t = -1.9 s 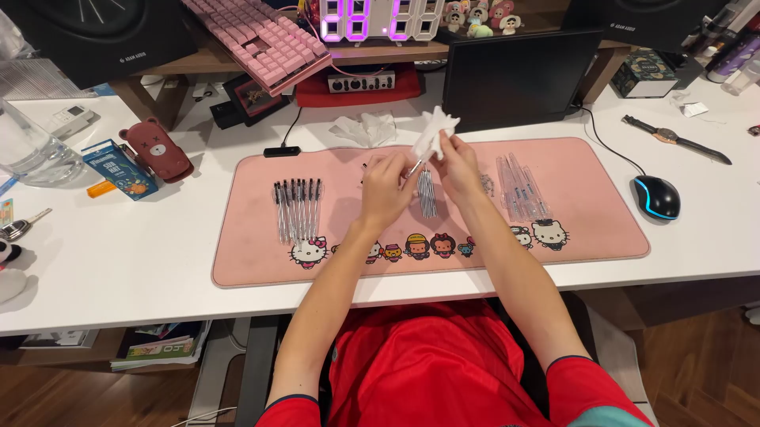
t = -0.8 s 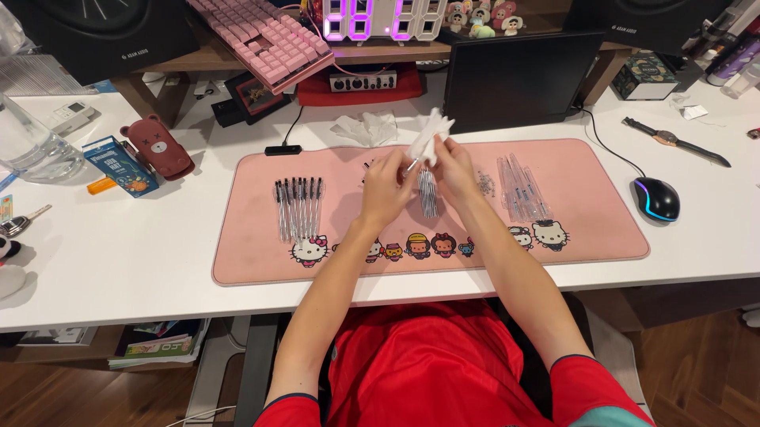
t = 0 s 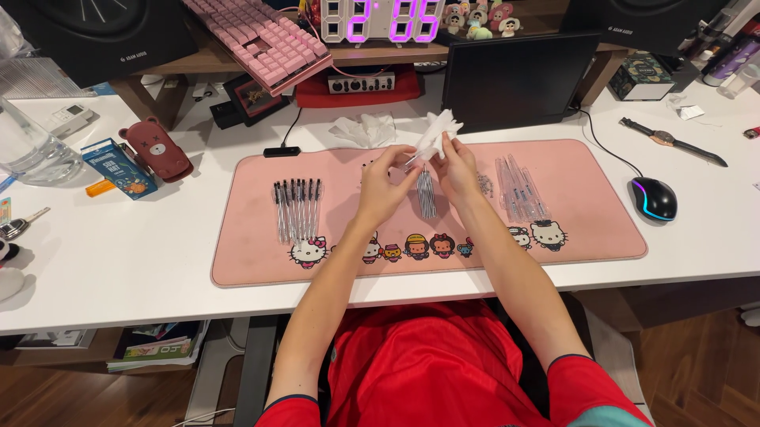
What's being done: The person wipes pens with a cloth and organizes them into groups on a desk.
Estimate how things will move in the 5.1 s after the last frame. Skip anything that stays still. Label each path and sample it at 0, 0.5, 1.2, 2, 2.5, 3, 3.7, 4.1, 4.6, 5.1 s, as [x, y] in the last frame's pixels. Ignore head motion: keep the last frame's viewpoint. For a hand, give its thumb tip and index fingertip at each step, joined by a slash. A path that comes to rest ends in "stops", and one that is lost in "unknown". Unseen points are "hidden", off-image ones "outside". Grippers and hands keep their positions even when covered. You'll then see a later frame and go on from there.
white wiping cloth: [438, 132] [444, 126] [429, 132] [422, 134] [424, 133] [421, 133] [423, 135] [461, 118] [423, 121] [414, 136]
clear pen barrel: [412, 163] [386, 143] [411, 163] [408, 159] [410, 160] [409, 158] [411, 160] [401, 148] [380, 139] [377, 135]
left hand: [421, 167]/[416, 150] [375, 138]/[386, 138] [414, 166]/[414, 167] [411, 159]/[407, 159] [412, 162]/[408, 162] [411, 162]/[407, 161] [413, 164]/[409, 162] [396, 153]/[396, 153] [377, 144]/[380, 139] [374, 140]/[379, 134]
right hand: [444, 131]/[438, 130] [450, 127]/[446, 122] [431, 136]/[428, 126] [423, 136]/[419, 128] [424, 136]/[422, 130] [421, 137]/[418, 132] [426, 135]/[422, 132] [466, 117]/[466, 111] [438, 122]/[434, 111] [452, 138]/[457, 134]

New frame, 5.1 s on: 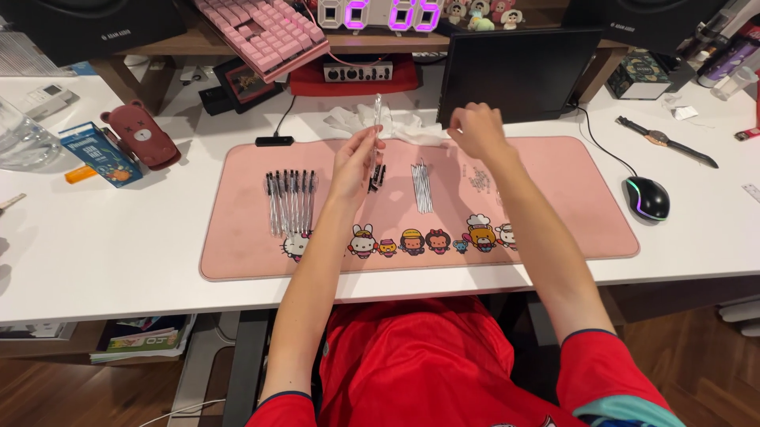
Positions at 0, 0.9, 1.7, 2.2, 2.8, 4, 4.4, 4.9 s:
clear pen barrel: [376, 127] [381, 132] [405, 155] [416, 158] [409, 158] [410, 160] [438, 137] [422, 171]
small metal pen tip: hidden hidden [431, 133] [434, 129] [424, 129] [430, 135] [464, 117] hidden
left hand: [374, 132]/[378, 126] [377, 133]/[384, 128] [397, 151]/[407, 152] [404, 156]/[414, 157] [402, 155]/[412, 156] [401, 147]/[412, 155] [379, 131]/[406, 150] [411, 162]/[415, 174]
right hand: [451, 131]/[457, 128] [457, 154]/[458, 164] [438, 125]/[437, 122] [440, 124]/[440, 120] [431, 130]/[424, 124] [433, 128]/[431, 117] [467, 112]/[467, 106] [429, 133]/[426, 122]

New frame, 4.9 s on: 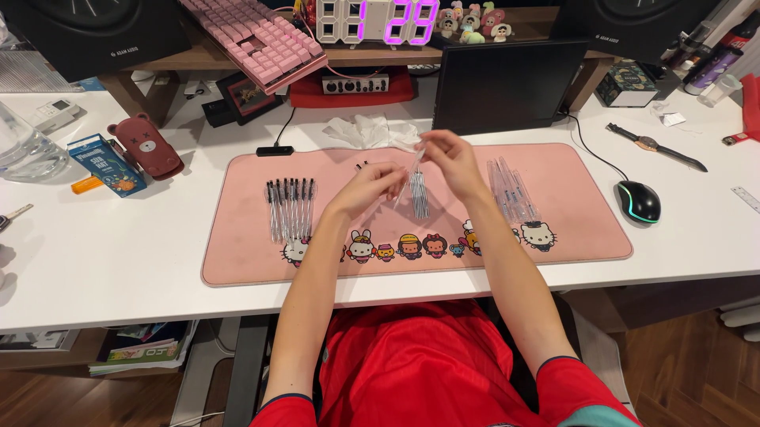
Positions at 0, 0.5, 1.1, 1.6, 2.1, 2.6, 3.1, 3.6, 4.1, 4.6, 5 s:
white wiping cloth: [405, 135] [405, 135] [405, 135] [405, 135] [405, 135] [402, 136] [412, 125] [404, 142] [414, 137] [432, 130] [412, 140]
clear pen barrel: [410, 177] [359, 187] [342, 201] [340, 187] stops
thin pen ink refill: hidden hidden hidden [427, 190] [417, 172] [388, 149] [388, 146] [400, 163] [408, 161] [412, 159] [405, 160]
left hand: [405, 171]/[409, 183] [375, 171]/[370, 175] [343, 191]/[337, 191] [351, 175]/[332, 181] [412, 175]/[417, 181] [389, 159]/[394, 163] [386, 157]/[393, 161] [401, 164]/[403, 172] [407, 168]/[408, 169] [403, 170]/[404, 169] [400, 163]/[401, 163]
right hand: [422, 143]/[419, 133] [422, 164]/[425, 160] [432, 185]/[437, 186] [436, 182]/[444, 185] [421, 148]/[418, 151] [414, 145]/[410, 130] [423, 130]/[421, 123] [408, 156]/[407, 159] [414, 144]/[412, 147] [434, 134]/[429, 131] [414, 143]/[411, 143]

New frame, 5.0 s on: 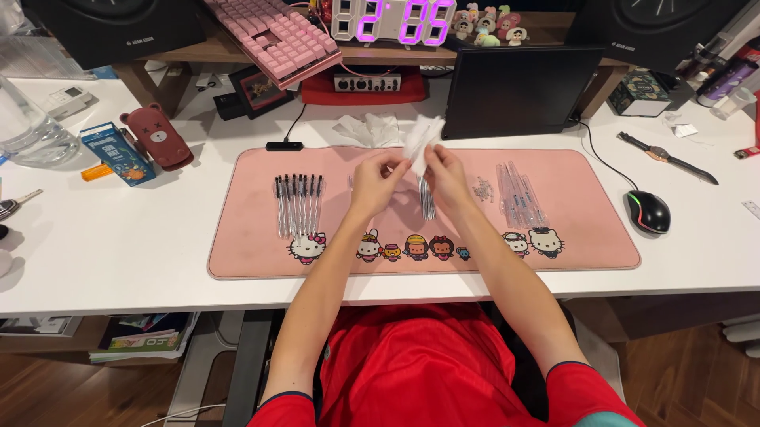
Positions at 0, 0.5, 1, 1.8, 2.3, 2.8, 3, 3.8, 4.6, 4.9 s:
white wiping cloth: [423, 140] [424, 138] [419, 139] [425, 137] [424, 138] [453, 126] [426, 138] [439, 134] [415, 139] [426, 138]
thin pen ink refill: [413, 160] [416, 161] [408, 175] [411, 157] [419, 168] [421, 152] [414, 160] [424, 167] stops
left hand: [408, 163]/[409, 163] [411, 169]/[414, 167] [418, 169]/[422, 159] [409, 158]/[412, 161] [418, 176]/[421, 179] [412, 172]/[416, 175] [411, 164]/[414, 166] [419, 181]/[423, 181] [415, 167]/[417, 169] [419, 171]/[421, 173]
right hand: [423, 143]/[419, 143] [425, 143]/[420, 144] [424, 147]/[419, 149] [428, 142]/[421, 139] [424, 145]/[418, 144] [456, 132]/[450, 130] [429, 141]/[422, 138] [442, 137]/[435, 141] [418, 154]/[413, 153] [427, 143]/[421, 146]

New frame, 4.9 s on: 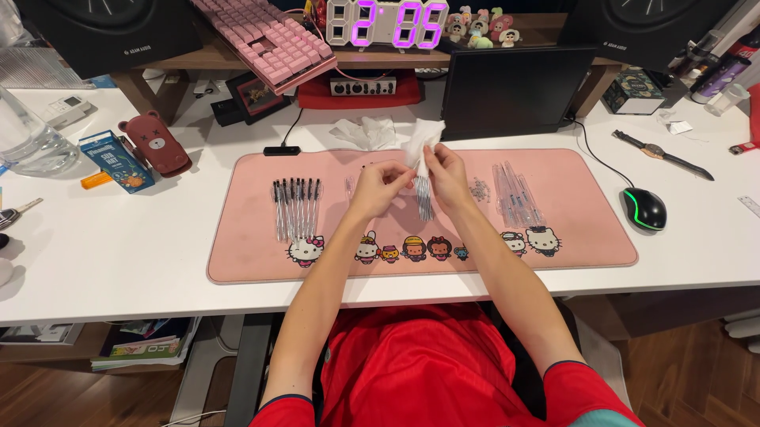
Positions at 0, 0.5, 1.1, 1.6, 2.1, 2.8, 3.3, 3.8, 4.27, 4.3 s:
white wiping cloth: [423, 141] [451, 129] [427, 138] [420, 155] [420, 151] [418, 151] [416, 152] [422, 148] stops
thin pen ink refill: [417, 168] [424, 163] [408, 147] [410, 141] [409, 141] [411, 141] [411, 141] [416, 152] [434, 153] [435, 153]
left hand: [416, 174]/[418, 176] [416, 182]/[420, 183] [399, 166]/[404, 165] [400, 164]/[402, 164] [401, 163]/[403, 164] [399, 164]/[403, 164] [399, 166]/[403, 164] [406, 174]/[411, 174] [359, 168]/[350, 175] [357, 172]/[346, 179]
right hand: [423, 146]/[418, 149] [455, 132]/[451, 134] [442, 149]/[438, 132] [432, 165]/[433, 163] [432, 160]/[422, 149] [435, 168]/[423, 146] [419, 160]/[421, 151] [429, 139]/[417, 140] [444, 137]/[440, 134] [444, 137]/[441, 134]

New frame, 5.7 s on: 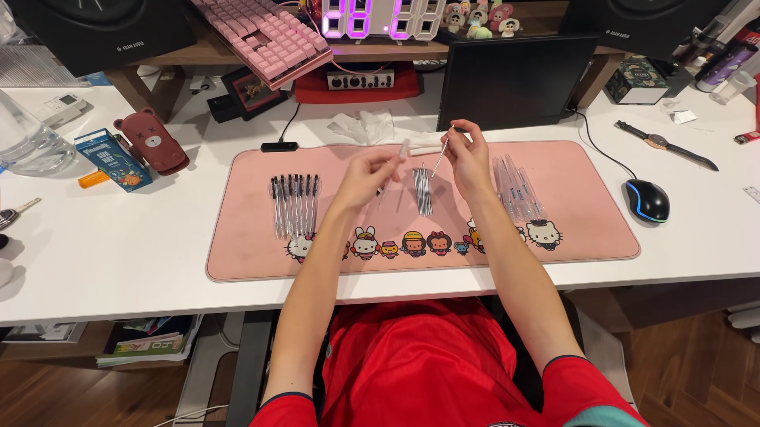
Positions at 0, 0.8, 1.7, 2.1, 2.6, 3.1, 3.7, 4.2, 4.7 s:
clear pen barrel: [401, 173] [402, 189] [396, 186] [396, 184] [397, 179] [382, 165] [353, 198] [354, 202] hidden
thin pen ink refill: [441, 155] [441, 148] [409, 170] [399, 178] [397, 179] [382, 165] [353, 198] [354, 202] hidden
black pen cap: hidden hidden hidden hidden hidden hidden hidden [387, 182] [390, 158]
left hand: [399, 162]/[403, 160] [412, 181]/[418, 184] [407, 171]/[412, 170] [405, 168]/[410, 168] [405, 167]/[410, 167] [386, 151]/[388, 152] [355, 178]/[342, 179] [354, 172]/[338, 167] [391, 158]/[388, 162]
right hand: [451, 130]/[453, 123] [468, 123]/[474, 118] [426, 140]/[429, 133] [418, 145]/[419, 140] [419, 145]/[413, 144] [411, 152]/[406, 134] [387, 194]/[385, 188] [392, 189]/[391, 184] [398, 171]/[404, 165]

